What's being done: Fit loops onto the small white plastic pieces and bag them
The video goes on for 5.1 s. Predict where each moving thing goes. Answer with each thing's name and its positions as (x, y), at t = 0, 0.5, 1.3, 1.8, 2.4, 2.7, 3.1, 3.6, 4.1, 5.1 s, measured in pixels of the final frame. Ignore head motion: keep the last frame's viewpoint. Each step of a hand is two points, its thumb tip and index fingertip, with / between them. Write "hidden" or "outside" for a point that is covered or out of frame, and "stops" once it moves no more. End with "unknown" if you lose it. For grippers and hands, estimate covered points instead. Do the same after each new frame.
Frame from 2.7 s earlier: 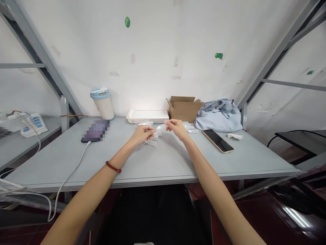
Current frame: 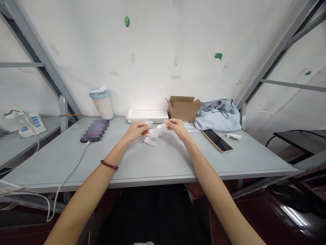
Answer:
small white plastic piece: (161, 127) (155, 125) hidden hidden hidden hidden hidden hidden hidden hidden
small white plastic piece: hidden hidden (176, 131) (162, 127) (159, 131) (158, 132) (159, 132) (158, 132) (158, 131) (156, 130)
left hand: (151, 128)/(152, 131) (149, 127)/(147, 131) (143, 123)/(142, 128) (151, 126)/(150, 128) (156, 128)/(152, 132) (156, 129)/(154, 132) (156, 128)/(154, 132) (156, 129)/(154, 132) (157, 129)/(154, 132) (154, 128)/(152, 131)
right hand: (165, 121)/(166, 126) (176, 123)/(175, 123) (176, 132)/(174, 130) (162, 125)/(160, 127) (160, 129)/(157, 130) (159, 129)/(156, 130) (159, 129)/(156, 130) (159, 129)/(156, 130) (159, 129)/(157, 128) (157, 129)/(156, 129)

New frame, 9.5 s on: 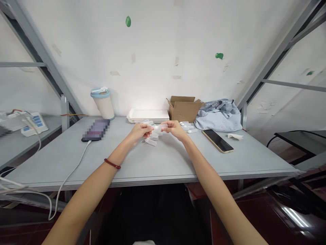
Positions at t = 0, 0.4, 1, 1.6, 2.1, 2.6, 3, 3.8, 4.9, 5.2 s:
small white plastic piece: (158, 129) (159, 127) (151, 123) hidden hidden hidden hidden hidden hidden hidden
small white plastic piece: hidden hidden hidden hidden (184, 130) (165, 126) (159, 130) stops
left hand: (156, 129)/(152, 132) (154, 127)/(153, 131) (145, 125)/(145, 127) (143, 124)/(144, 127) (144, 124)/(145, 127) (155, 126)/(153, 131) (153, 126)/(152, 130) (156, 130)/(154, 132) stops
right hand: (162, 129)/(160, 127) (164, 128)/(161, 126) (175, 124)/(172, 123) (187, 131)/(189, 128) (183, 133)/(184, 131) (165, 128)/(165, 128) (160, 133)/(159, 133) (160, 134)/(159, 133) stops

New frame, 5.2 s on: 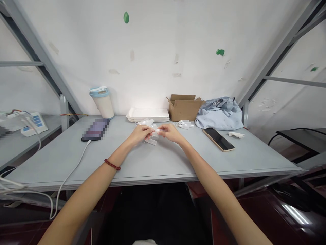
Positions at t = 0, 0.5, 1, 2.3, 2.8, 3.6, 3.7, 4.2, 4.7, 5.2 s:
small white plastic piece: (157, 131) (157, 131) (157, 131) (158, 129) (157, 128) (150, 122) hidden hidden hidden hidden
small white plastic piece: hidden hidden hidden hidden hidden (182, 123) (183, 123) (182, 123) (172, 122) (165, 121)
left hand: (155, 131)/(155, 133) (156, 131)/(155, 134) (157, 131)/(156, 135) (155, 129)/(152, 131) (154, 129)/(152, 132) (143, 126)/(144, 129) (143, 127)/(144, 129) (142, 127)/(144, 127) (145, 126)/(147, 125) (155, 126)/(153, 130)
right hand: (158, 132)/(157, 132) (157, 132)/(157, 132) (158, 133)/(156, 132) (160, 131)/(157, 129) (159, 131)/(157, 128) (186, 126)/(183, 122) (187, 127)/(184, 123) (187, 129)/(184, 126) (175, 122)/(174, 122) (170, 118)/(170, 122)

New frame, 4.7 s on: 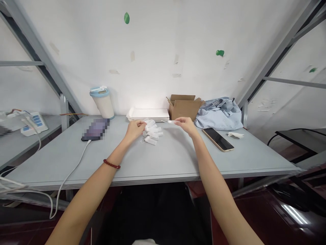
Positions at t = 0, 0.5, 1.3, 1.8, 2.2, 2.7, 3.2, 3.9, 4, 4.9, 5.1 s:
small white plastic piece: (172, 122) (165, 121) (160, 124) (159, 124) (159, 124) (159, 125) (159, 125) (158, 126) stops
left hand: (145, 126)/(147, 125) (155, 126)/(153, 130) (154, 127)/(153, 129) (153, 125)/(152, 128) (153, 125)/(151, 128) (154, 125)/(151, 128) (155, 125)/(151, 129) (154, 128)/(153, 129) (154, 128)/(153, 129) (155, 130)/(152, 132) (155, 130)/(152, 132)
right hand: (174, 122)/(174, 122) (170, 119)/(170, 122) (164, 122)/(164, 124) (163, 122)/(163, 125) (163, 121)/(163, 125) (163, 121)/(163, 124) (163, 120)/(162, 124) (162, 122)/(161, 125) stops

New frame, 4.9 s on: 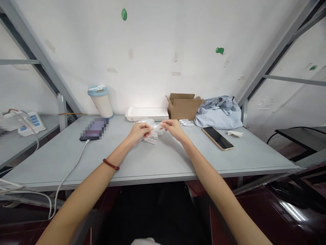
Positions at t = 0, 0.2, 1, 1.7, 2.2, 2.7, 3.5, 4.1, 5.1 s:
small white plastic piece: (156, 127) (157, 127) (158, 124) (157, 127) (150, 122) hidden hidden hidden hidden
small white plastic piece: hidden hidden hidden hidden hidden (183, 121) (178, 123) (157, 126) (156, 127)
left hand: (154, 129)/(151, 131) (154, 129)/(151, 131) (155, 127)/(154, 127) (154, 129)/(152, 130) (147, 124)/(146, 126) (142, 123)/(143, 122) (144, 122)/(144, 122) (151, 122)/(150, 126) (153, 125)/(151, 130)
right hand: (160, 123)/(159, 126) (160, 123)/(159, 126) (162, 122)/(161, 123) (161, 124)/(160, 127) (177, 120)/(177, 120) (187, 127)/(186, 122) (178, 124)/(177, 125) (159, 127)/(158, 130) (160, 125)/(159, 131)

